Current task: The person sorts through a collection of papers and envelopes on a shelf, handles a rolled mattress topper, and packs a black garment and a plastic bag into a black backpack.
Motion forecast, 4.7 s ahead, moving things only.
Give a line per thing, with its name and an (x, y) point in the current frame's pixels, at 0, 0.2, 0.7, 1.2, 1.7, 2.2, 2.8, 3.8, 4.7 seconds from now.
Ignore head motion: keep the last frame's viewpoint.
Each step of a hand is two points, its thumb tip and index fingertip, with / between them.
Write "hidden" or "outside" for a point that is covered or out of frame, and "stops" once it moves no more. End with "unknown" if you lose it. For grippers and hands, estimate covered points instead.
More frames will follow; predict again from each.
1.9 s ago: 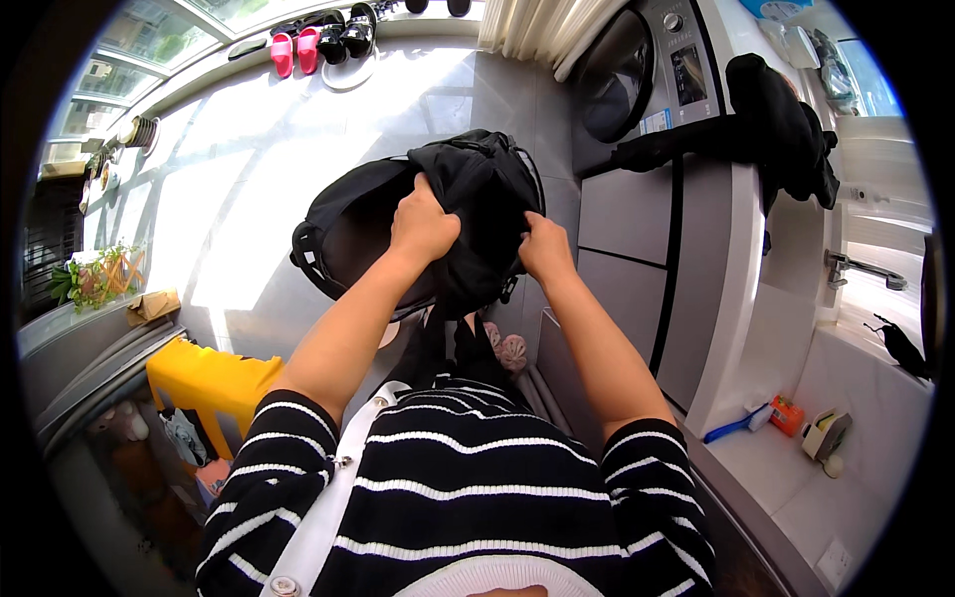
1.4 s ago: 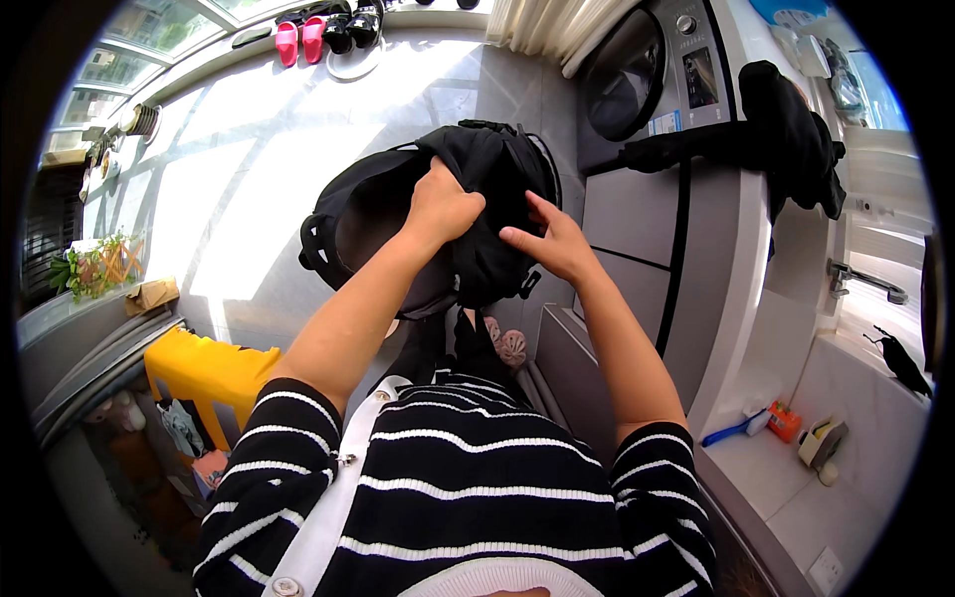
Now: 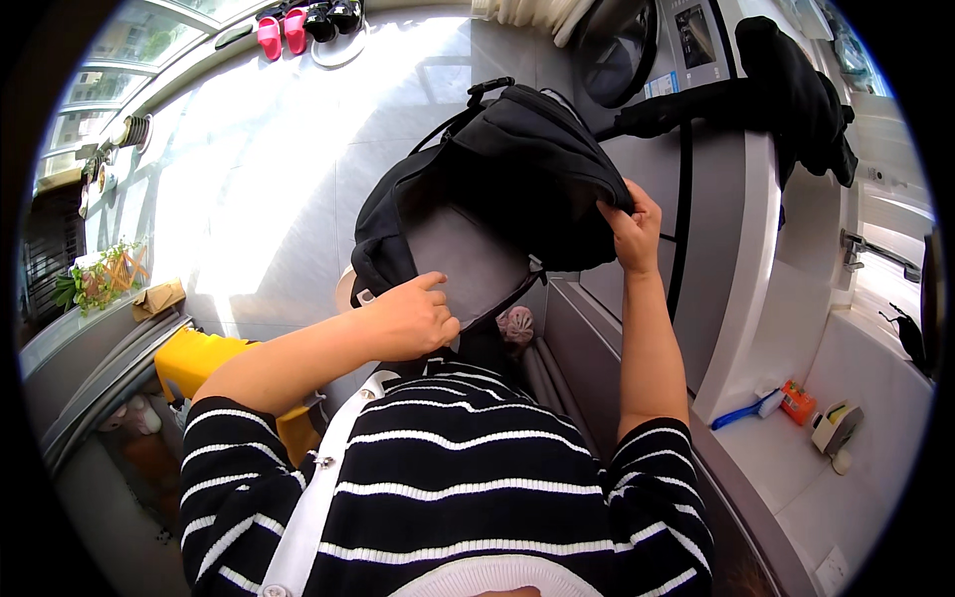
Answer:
large black backpack with logo patch: (489, 201) (474, 193) (471, 156) (382, 225) (403, 93) (871, 223) (791, 255) (508, 577) (508, 577)
grey curtain: (582, 366) (582, 366) (582, 366) (582, 366) (582, 366) (582, 366) (582, 366) (582, 366) (619, 577)
left hand: (440, 336)/(432, 331) (381, 294)/(380, 287) (440, 176)/(422, 168) (299, 172)/(330, 167) (373, 204)/(332, 107) (567, 223)/(539, 91) (796, 150)/(715, 133) (737, 37)/(712, 32) (495, 550)/(526, 553)
right hand: (601, 201)/(600, 178) (587, 198)/(581, 174) (564, 146)/(575, 117) (444, 295)/(451, 237) (501, 95)/(520, 76) (840, 378)/(848, 328) (699, 334)/(708, 328) (665, 276)/(668, 267) (421, 512)/(423, 502)

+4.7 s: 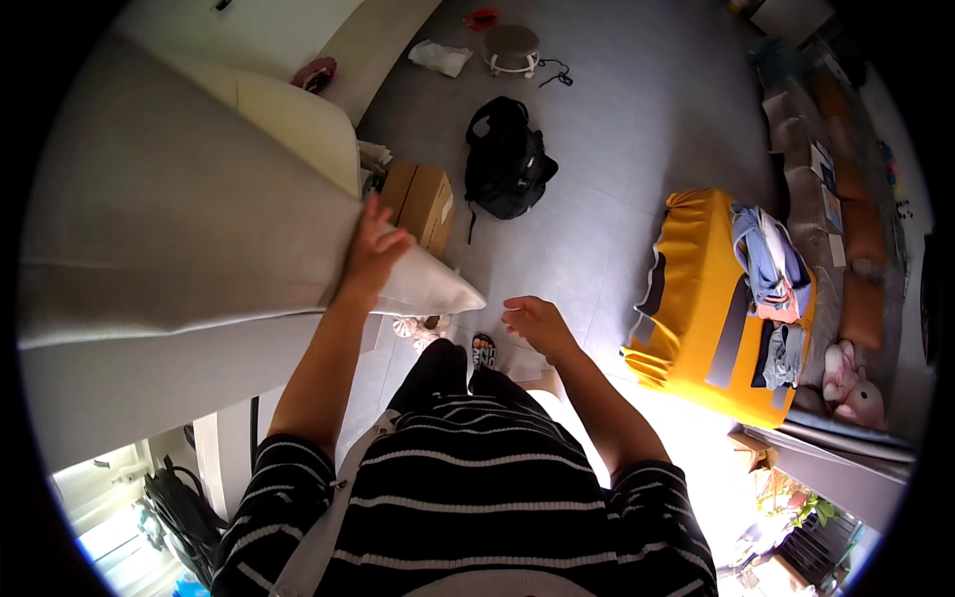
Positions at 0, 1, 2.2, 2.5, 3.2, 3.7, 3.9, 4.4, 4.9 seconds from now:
small black backpack: (507, 158) (512, 139) (571, 153) (581, 220) (619, 231) (584, 152) (576, 112) (552, 140) (512, 223)
clear plastic bag with red and yellow item: hidden hidden (587, 140) (587, 140) (578, 107) (570, 84) (588, 52) (551, 18) (427, 115)
grey curtain: (209, 224) hidden (328, 254) stops
left hand: (407, 239)/(373, 197) (526, 146)/(520, 156) (524, 186)/(524, 171) (551, 295)/(541, 273) (632, 300)/(608, 281) (590, 235)/(578, 212) (566, 184)/(555, 164) (533, 183)/(523, 172) (517, 259)/(510, 250)
right hand: (507, 317)/(507, 307) (572, 190)/(570, 193) (627, 148)/(622, 145) (673, 196)/(651, 189) (584, 243)/(561, 236) (594, 47)/(586, 47) (600, 12)/(582, 12) outside (403, 85)/(395, 87)

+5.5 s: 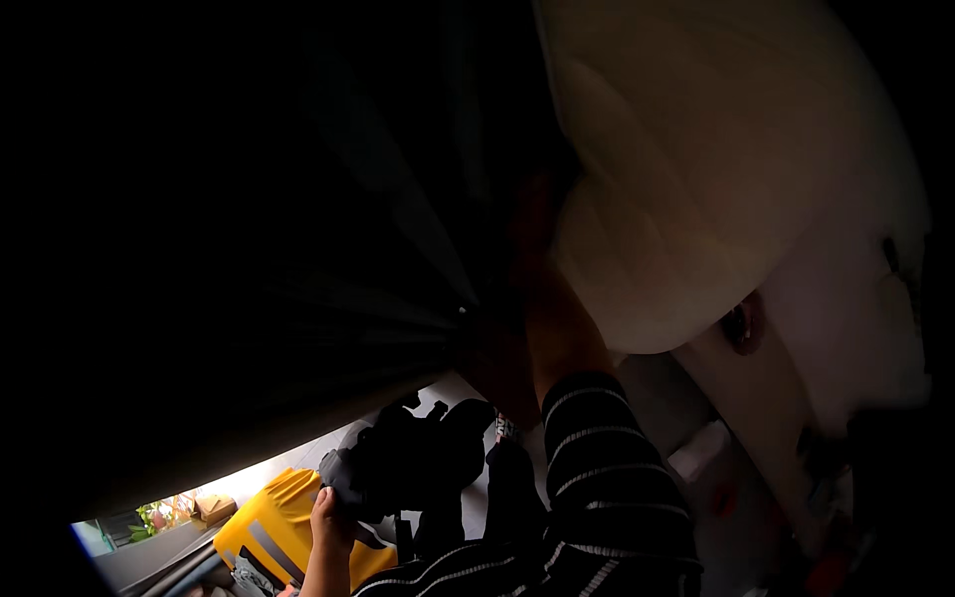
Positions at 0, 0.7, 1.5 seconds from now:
small black backpack: (406, 460) (392, 491) outside
left hand: (334, 489)/(344, 483) (318, 535)/(326, 517) outside
right hand: (523, 190)/(532, 181) (478, 481)/(462, 472) outside

